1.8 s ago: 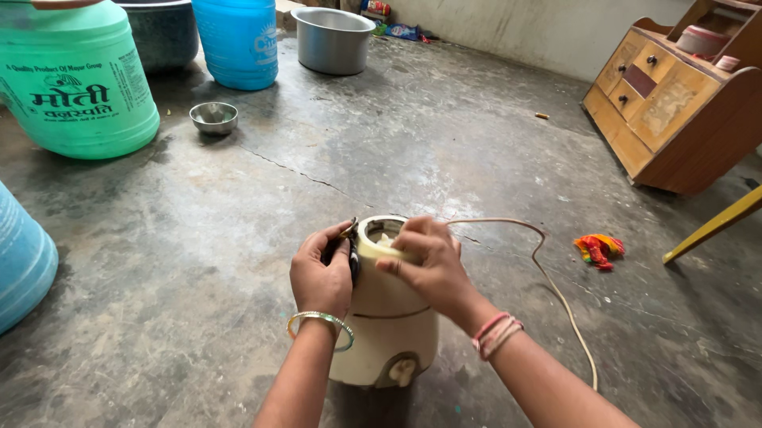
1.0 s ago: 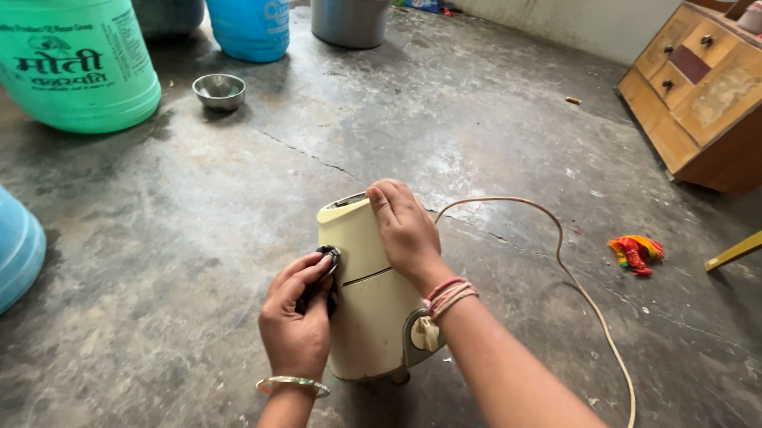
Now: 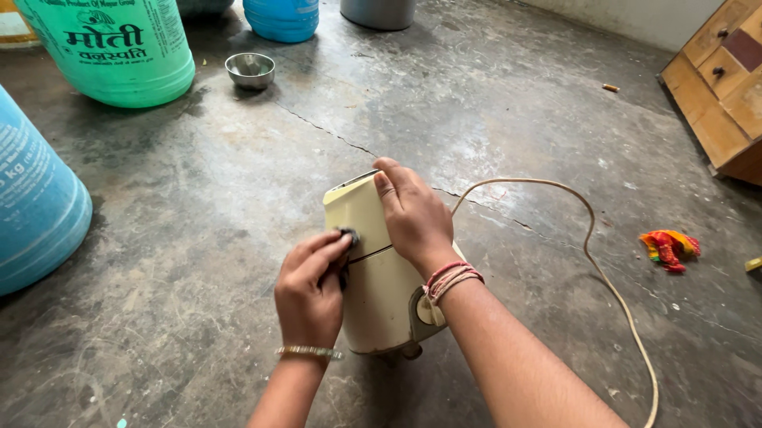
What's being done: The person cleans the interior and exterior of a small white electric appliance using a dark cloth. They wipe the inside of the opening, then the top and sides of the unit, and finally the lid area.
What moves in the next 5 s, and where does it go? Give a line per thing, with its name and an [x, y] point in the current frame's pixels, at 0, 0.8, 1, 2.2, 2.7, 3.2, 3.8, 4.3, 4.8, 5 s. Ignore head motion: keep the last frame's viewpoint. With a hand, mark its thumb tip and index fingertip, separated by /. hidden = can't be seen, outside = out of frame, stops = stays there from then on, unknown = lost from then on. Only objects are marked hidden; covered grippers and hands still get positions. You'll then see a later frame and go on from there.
cream-white mixer grinder base with cord: [382, 267] [398, 265] [396, 265] [402, 260] [390, 265] [412, 280] [384, 265] [388, 260] stops
dark patterned cloth: [345, 250] [361, 248] [364, 230] [357, 214] [336, 213] [354, 201] [320, 196] [331, 217] [337, 193] [342, 206]
left hand: [333, 257]/[345, 235] [358, 261]/[369, 241] [356, 238]/[368, 215] [369, 207]/[348, 194] [329, 191]/[332, 201] [370, 199]/[337, 185] [318, 192]/[319, 201] [330, 222]/[326, 220] [340, 198]/[335, 188] [347, 216]/[340, 201]
right hand: [382, 175]/[378, 164] [398, 173]/[404, 170] [396, 175]/[404, 165] [389, 177]/[400, 164] [384, 184]/[398, 167] [378, 183]/[396, 165] [371, 181]/[386, 164] [377, 178]/[396, 160] stops

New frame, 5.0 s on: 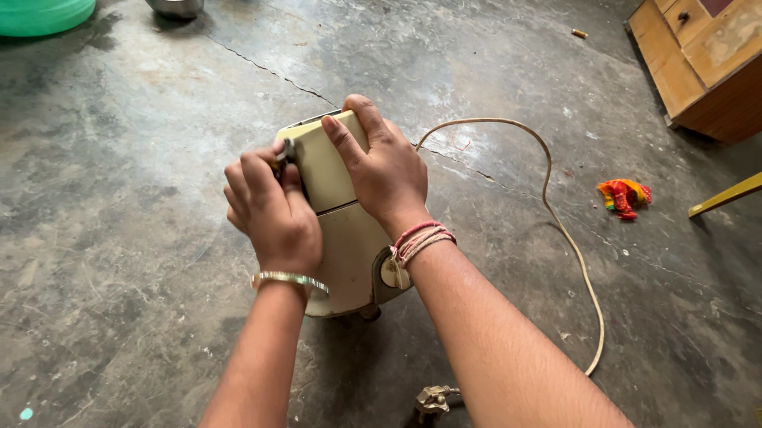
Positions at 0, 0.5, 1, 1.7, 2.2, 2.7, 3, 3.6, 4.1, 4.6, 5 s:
cream-white mixer grinder base with cord: [346, 220] [349, 222] [349, 223] [350, 228] [346, 232] [343, 240] [351, 229] [355, 240] stops
dark patterned cloth: [285, 159] [298, 139] [312, 202] [322, 182] [354, 133] [337, 143] [412, 142] [389, 175] [415, 168] [387, 183] [386, 185]
left hand: [291, 172]/[283, 154] [296, 158]/[299, 141] [300, 236]/[313, 202] [314, 214]/[326, 182] [348, 131]/[343, 96] [302, 98]/[325, 109] [338, 128]/[330, 154] [346, 132]/[324, 169] [345, 139]/[323, 181] stops
right hand: [328, 123]/[347, 107] [329, 124]/[347, 104] [315, 130]/[332, 108] [327, 128]/[338, 111] [396, 118]/[371, 93] [351, 176]/[373, 147] [416, 156]/[428, 171] [376, 191]/[393, 159] [429, 160]/[422, 129] [387, 182]/[411, 134] [373, 209]/[374, 154]

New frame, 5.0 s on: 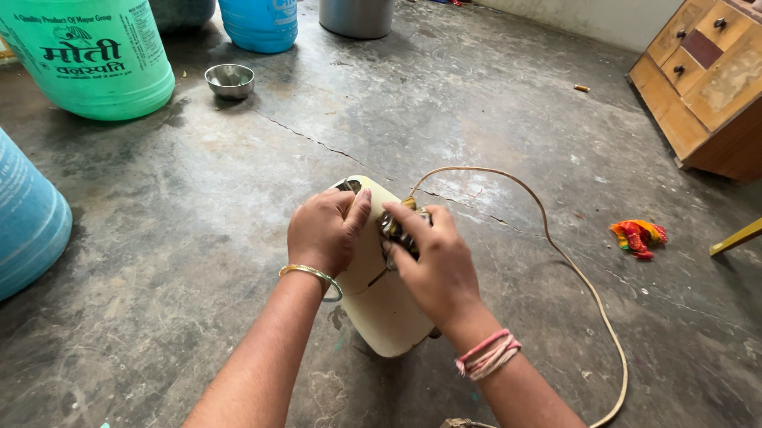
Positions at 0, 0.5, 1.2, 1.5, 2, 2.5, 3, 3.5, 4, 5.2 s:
dark patterned cloth: [401, 228] [383, 236] [406, 216] [396, 237] [395, 233] [398, 214] [392, 213] [381, 224] [383, 224] [402, 225]
left hand: [369, 192]/[352, 225] [369, 189]/[357, 219] [367, 187]/[355, 221] [366, 187]/[355, 221] [364, 188]/[356, 218] [359, 189]/[355, 214] [361, 191]/[356, 214] [353, 190]/[351, 218] [351, 192]/[349, 218] [352, 200]/[351, 225]
right hand: [392, 248]/[391, 204] [390, 277]/[385, 207] [400, 220]/[404, 204] [387, 248]/[390, 225] [388, 241]/[393, 220] [392, 212]/[399, 204] [387, 211]/[395, 205] [379, 229]/[388, 216] [377, 227]/[386, 212] [394, 227]/[402, 212]

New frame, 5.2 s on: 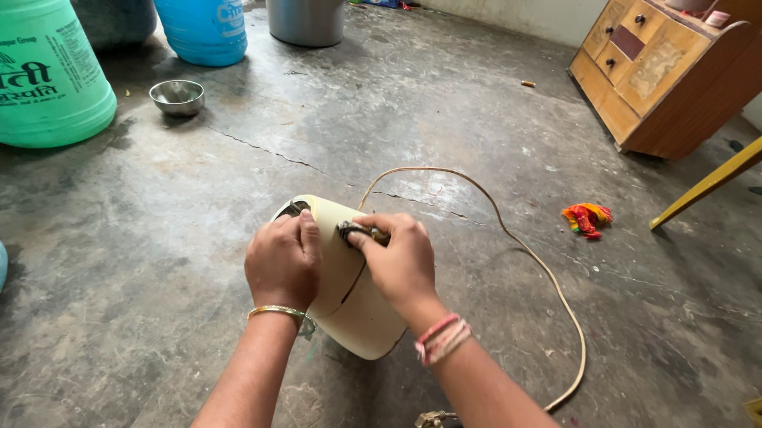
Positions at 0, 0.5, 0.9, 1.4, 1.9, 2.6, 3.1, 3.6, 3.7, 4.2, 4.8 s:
dark patterned cloth: [360, 233] [386, 217] [382, 218] [366, 222] [363, 237] [357, 228] [344, 203] [342, 196] [342, 199] [342, 193] [347, 208]
left hand: [307, 213]/[310, 237] [316, 217]/[314, 242] [323, 198]/[318, 227] [317, 199]/[323, 223] [311, 197]/[318, 221] [308, 197]/[315, 221] [310, 198]/[317, 222] [311, 200]/[319, 221] [312, 200]/[319, 221] [316, 193]/[322, 227] [314, 194]/[322, 234]
right hand: [352, 236]/[359, 220] [374, 217]/[381, 210] [372, 219]/[380, 214] [359, 222]/[363, 212] [355, 240]/[357, 224] [351, 233]/[354, 217] [339, 204]/[342, 196] [333, 198]/[336, 194] [334, 201]/[336, 198] [331, 197]/[334, 194] [344, 209]/[340, 199]

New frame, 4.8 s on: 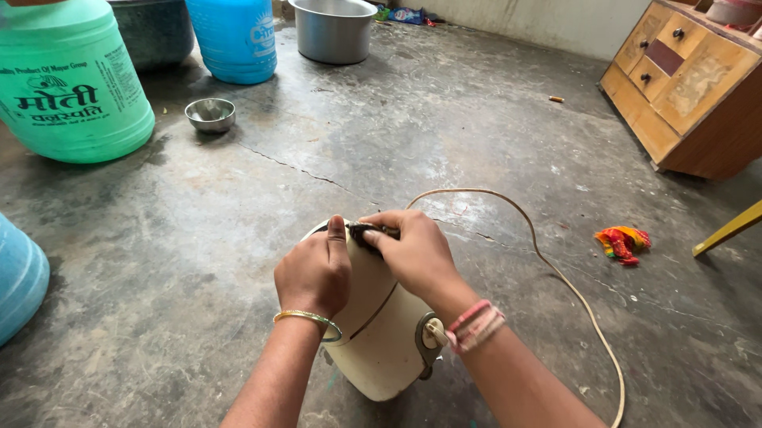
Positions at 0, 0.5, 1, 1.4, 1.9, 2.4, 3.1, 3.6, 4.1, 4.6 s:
dark patterned cloth: [369, 233] [369, 227] [378, 228] [388, 253] [374, 222] [380, 252] [380, 240] [377, 229] [394, 256] [411, 268]
left hand: [337, 218]/[344, 257] [341, 224]/[348, 253] [348, 226]/[351, 249] [354, 228]/[352, 252] [347, 226]/[346, 247] [347, 226]/[347, 247] [351, 226]/[349, 253] [353, 229]/[351, 255] [368, 219]/[356, 252] [377, 227]/[350, 243]
right hand: [367, 234]/[363, 223] [372, 226]/[366, 217] [382, 227]/[377, 217] [390, 254]/[385, 239] [380, 225]/[378, 217] [383, 255]/[378, 241] [385, 242]/[380, 231] [384, 229]/[383, 223] [399, 258]/[395, 244] [414, 267]/[409, 256]

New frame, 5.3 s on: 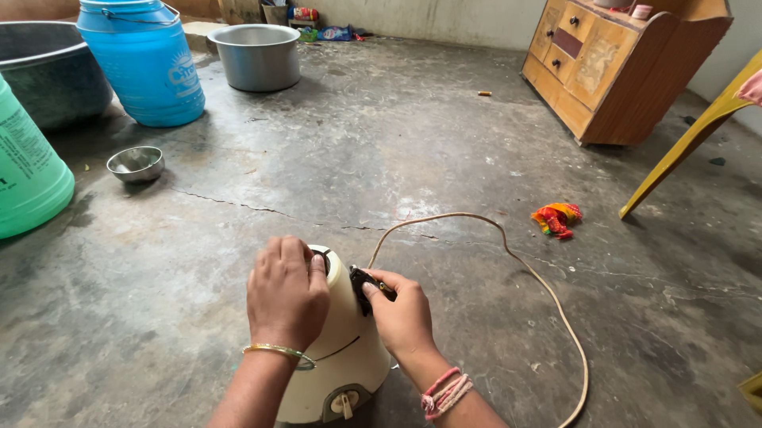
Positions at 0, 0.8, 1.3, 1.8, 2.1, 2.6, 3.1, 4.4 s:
cream-white mixer grinder base with cord: [336, 340] [352, 347] [354, 339] [349, 345] stops
left hand: [318, 255]/[308, 258] [334, 266]/[315, 261] [322, 260]/[320, 264] [316, 268]/[316, 262] stops

